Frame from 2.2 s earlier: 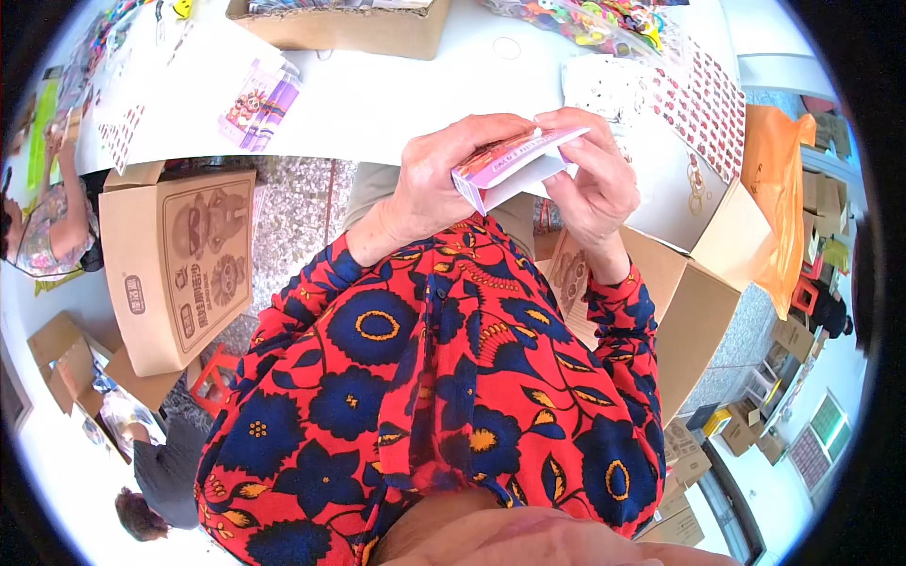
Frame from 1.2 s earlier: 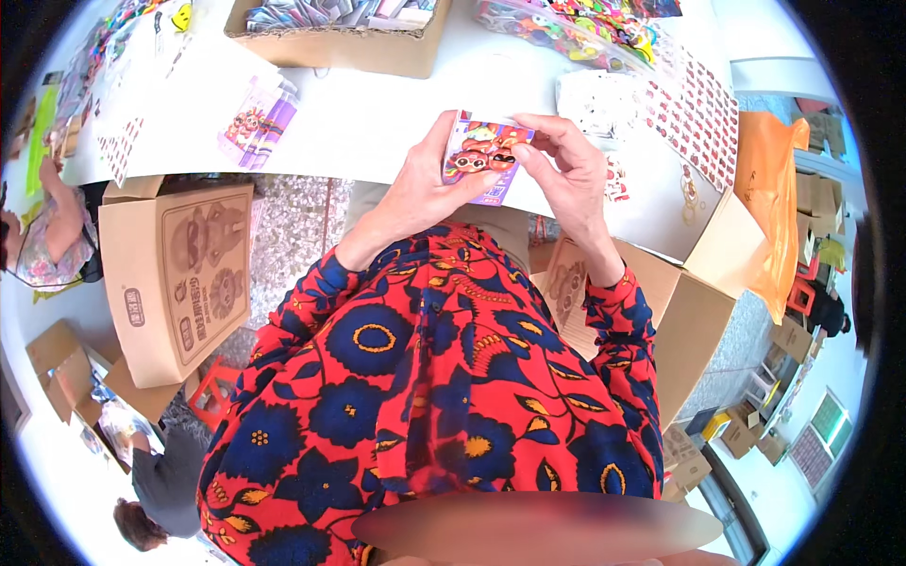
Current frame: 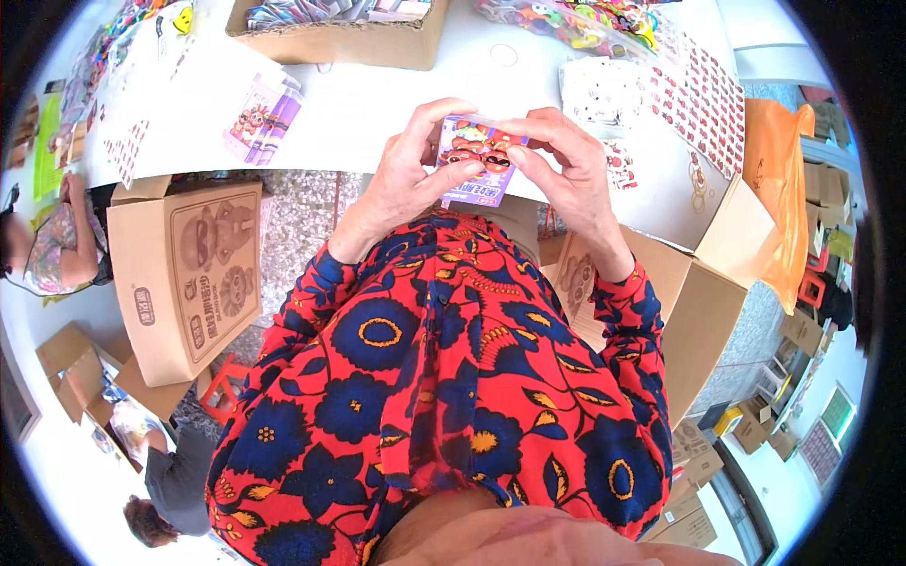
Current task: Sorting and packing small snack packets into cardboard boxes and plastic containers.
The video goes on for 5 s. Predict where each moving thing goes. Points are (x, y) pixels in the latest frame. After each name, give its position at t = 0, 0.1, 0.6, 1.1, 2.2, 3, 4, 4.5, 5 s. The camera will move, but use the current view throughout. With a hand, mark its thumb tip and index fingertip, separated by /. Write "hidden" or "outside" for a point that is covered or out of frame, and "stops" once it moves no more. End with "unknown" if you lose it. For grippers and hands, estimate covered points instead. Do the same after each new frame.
small purple cartoon box: (480, 160) (481, 164) (473, 166) (476, 187) (445, 232) (437, 237) (335, 123) (312, 104) (312, 104)
small purple cartoon box: (259, 119) (259, 119) (259, 119) (259, 119) (259, 119) (259, 119) (259, 119) (263, 113) (292, 99)
left hand: (477, 166)/(465, 107) (478, 169)/(469, 112) (475, 167)/(467, 113) (474, 166)/(463, 107) (447, 222)/(451, 201) (430, 223)/(439, 210) (313, 122)/(275, 92) (287, 114)/(245, 74) (330, 107)/(270, 78)
right hand: (510, 156)/(498, 126) (510, 162)/(498, 135) (510, 152)/(519, 94) (502, 157)/(487, 138) (477, 211)/(469, 203) (482, 236)/(459, 214) (381, 101)/(377, 92) (388, 103)/(381, 89) (366, 115)/(358, 81)

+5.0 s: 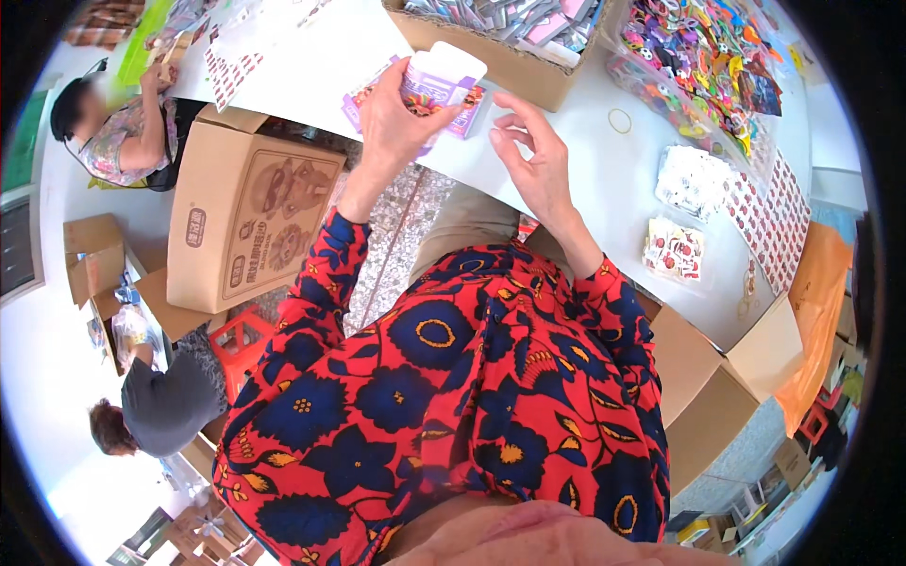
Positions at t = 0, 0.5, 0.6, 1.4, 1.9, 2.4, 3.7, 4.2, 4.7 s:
small purple cartoon box: (432, 92) (525, 132) (530, 129) (536, 133) (549, 145) (551, 148) (548, 154) (528, 239) (505, 249)
left hand: (459, 112)/(410, 63) (543, 142)/(508, 79) (547, 139)/(514, 81) (546, 153)/(511, 69) (549, 163)/(529, 85) (545, 166)/(531, 84) (564, 170)/(529, 109) (542, 261)/(521, 203) (506, 238)/(496, 214)
right hand: (492, 133)/(494, 100) (530, 138)/(541, 113) (536, 135)/(546, 114) (553, 137)/(538, 109) (578, 127)/(556, 109) (560, 132)/(556, 116) (586, 138)/(580, 126) (552, 223)/(548, 222) (523, 247)/(519, 215)

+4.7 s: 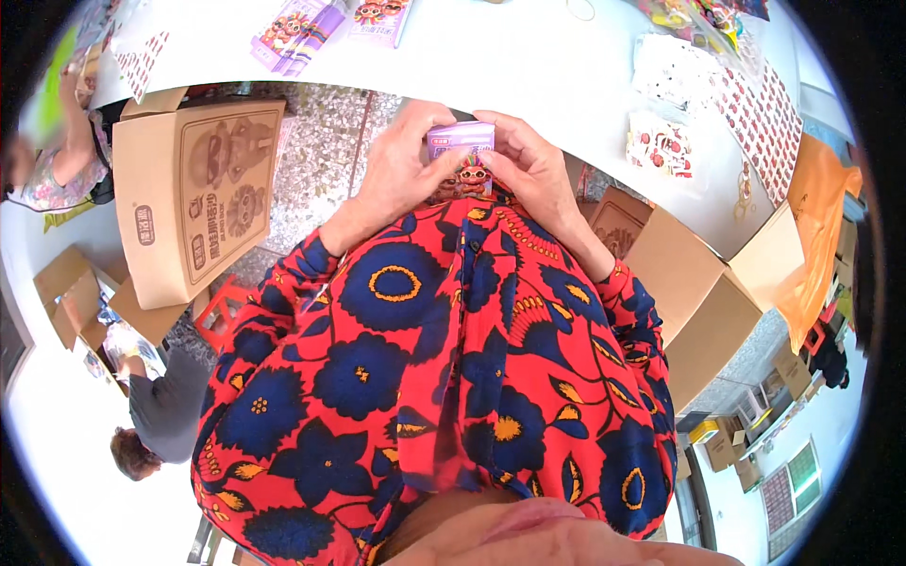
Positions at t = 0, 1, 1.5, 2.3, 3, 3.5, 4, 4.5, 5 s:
small purple cartoon box: (463, 160) (452, 163) (457, 168) (476, 138) (474, 70) (440, 53) (408, 52) (469, 25) (512, 38)
left hand: (463, 147)/(446, 122) (450, 146)/(458, 129) (449, 162)/(461, 139) (441, 117)/(454, 94) (494, 93)/(499, 59) (455, 77)/(455, 42) (425, 72)/(422, 37) (479, 53)/(476, 19) (518, 68)/(514, 32)
right hand: (485, 155)/(475, 119) (473, 161)/(477, 108) (477, 169)/(472, 140) (500, 125)/(493, 94) (592, 43)/(574, 39) outside outside outside (640, 1)/outside

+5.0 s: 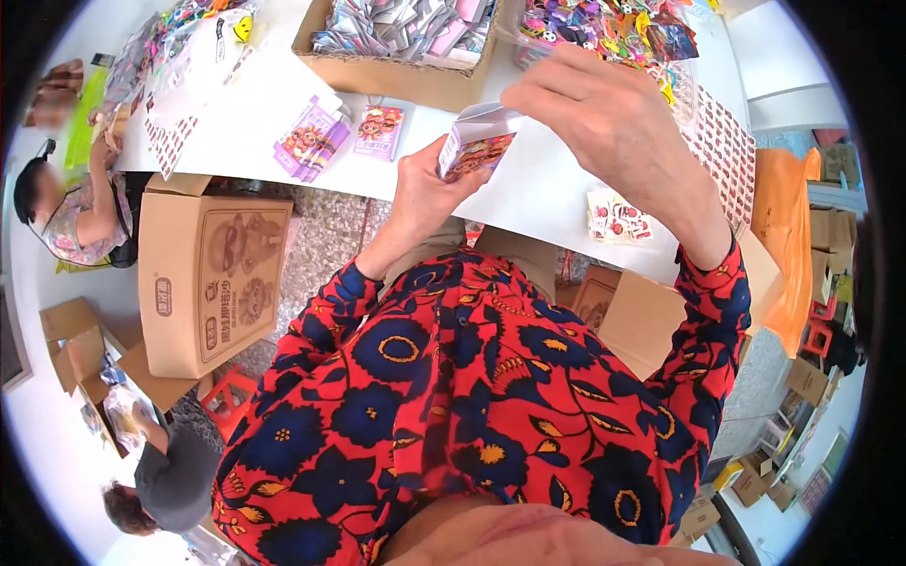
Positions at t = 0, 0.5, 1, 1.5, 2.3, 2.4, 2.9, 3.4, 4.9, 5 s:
small purple cartoon box: (477, 149) (477, 157) (482, 156) (458, 151) (462, 150) (463, 150) (471, 154) (493, 138) (522, 127) (524, 127)
pink and silver foil packet: (491, 116) (494, 138) (479, 131) hidden hidden hidden hidden hidden hidden hidden
small red soccer ball toy: hidden hidden hidden hidden hidden hidden (585, 57) (601, 24) (542, 113) (544, 113)
left hand: (484, 173)/(479, 143) (485, 176)/(475, 153) (496, 183)/(489, 154) (477, 175)/(479, 150) (475, 171)/(469, 149) (476, 172)/(472, 151) (484, 177)/(479, 156) (503, 161)/(497, 141) (533, 156)/(531, 128) (533, 153)/(529, 125)
right hand: (551, 106)/(525, 93) (531, 119)/(506, 110) (506, 144)/(476, 125) (609, 90)/(600, 74) (585, 63)/(577, 51) (589, 66)/(578, 50) (586, 61)/(579, 51) (603, 31)/(596, 25) (556, 132)/(536, 103) (556, 133)/(536, 98)

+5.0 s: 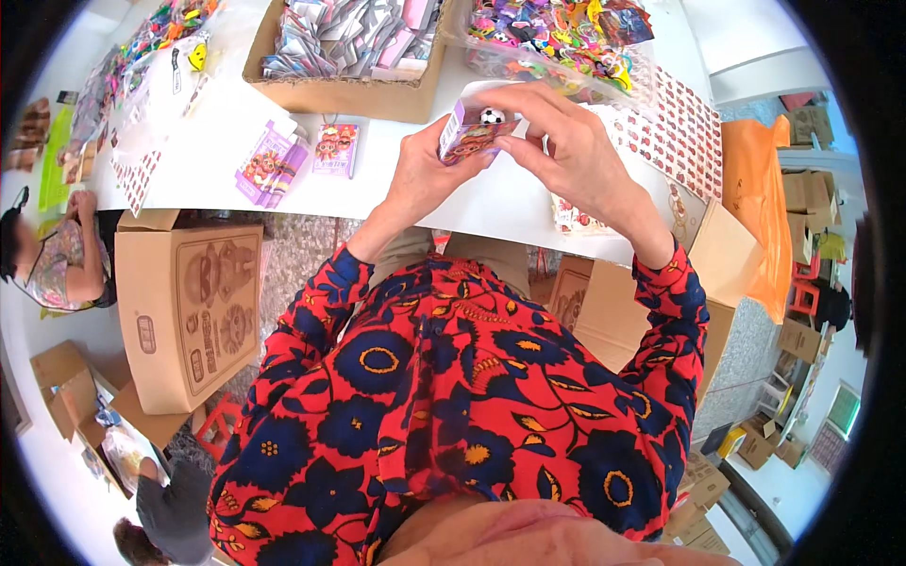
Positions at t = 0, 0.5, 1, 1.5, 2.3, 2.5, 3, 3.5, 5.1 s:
small purple cartoon box: (476, 132) (456, 141) (412, 135) (436, 166) (472, 179) (497, 180) (514, 188) hidden (511, 199)
black and white sticker: hidden hidden hidden (579, 135) (595, 132) (605, 135) (536, 170) hidden hidden
red cartoon sticker: hidden hidden (593, 205) (593, 205) (593, 205) (593, 205) (593, 204) (594, 202) (551, 185)
left hand: (488, 156)/(482, 128) (472, 171)/(470, 143) (437, 159)/(428, 136) (452, 188)/(446, 163) (483, 200)/(479, 172) (503, 205)/(501, 178) (520, 213)/(522, 185) unknown
right hand: (506, 135)/(482, 103) (487, 166)/(468, 139) (605, 68)/(599, 54) (572, 139)/(573, 129) (595, 128)/(599, 129) (611, 128)/(612, 127) (555, 175)/(547, 166) (601, 200)/(602, 187) (577, 183)/(575, 176)

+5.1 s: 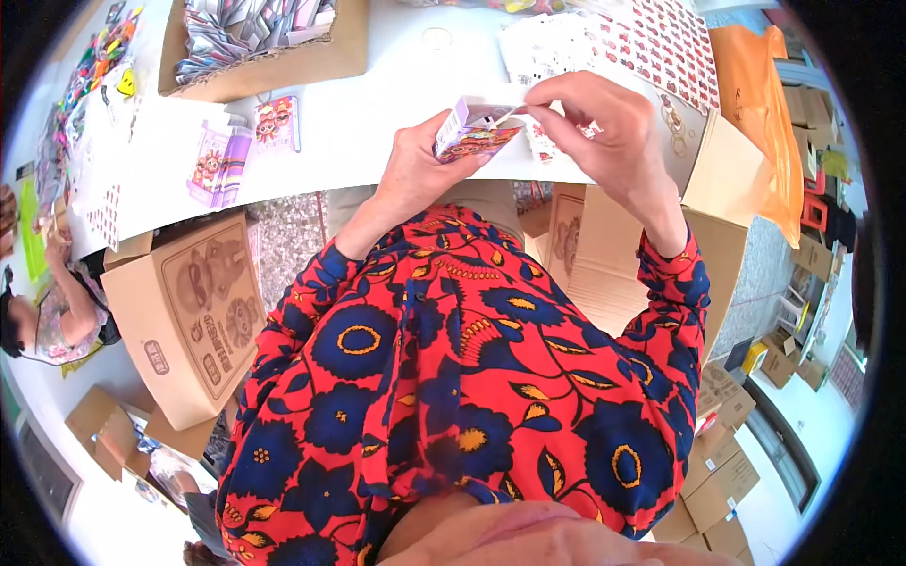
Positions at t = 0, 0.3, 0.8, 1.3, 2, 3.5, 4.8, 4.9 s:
small purple cartoon box: (476, 134) (471, 132) (461, 125) (442, 121) (424, 131) (418, 207) (408, 238) (409, 239)
red cartoon sticker: (511, 115) (486, 100) hidden hidden hidden hidden hidden hidden
left hand: (482, 156)/(479, 126) (478, 155)/(472, 127) (473, 155)/(464, 127) (465, 141)/(450, 107) (432, 158)/(397, 84) (424, 223)/(396, 168) (386, 232)/(389, 219) (389, 237)/(391, 222)
right hand: (546, 107)/(542, 99) (520, 102)/(510, 91) (521, 110)/(507, 87) (465, 122)/(468, 72) (459, 130)/(458, 91) (435, 178)/(419, 166) (440, 218)/(420, 205) (441, 218)/(419, 205)

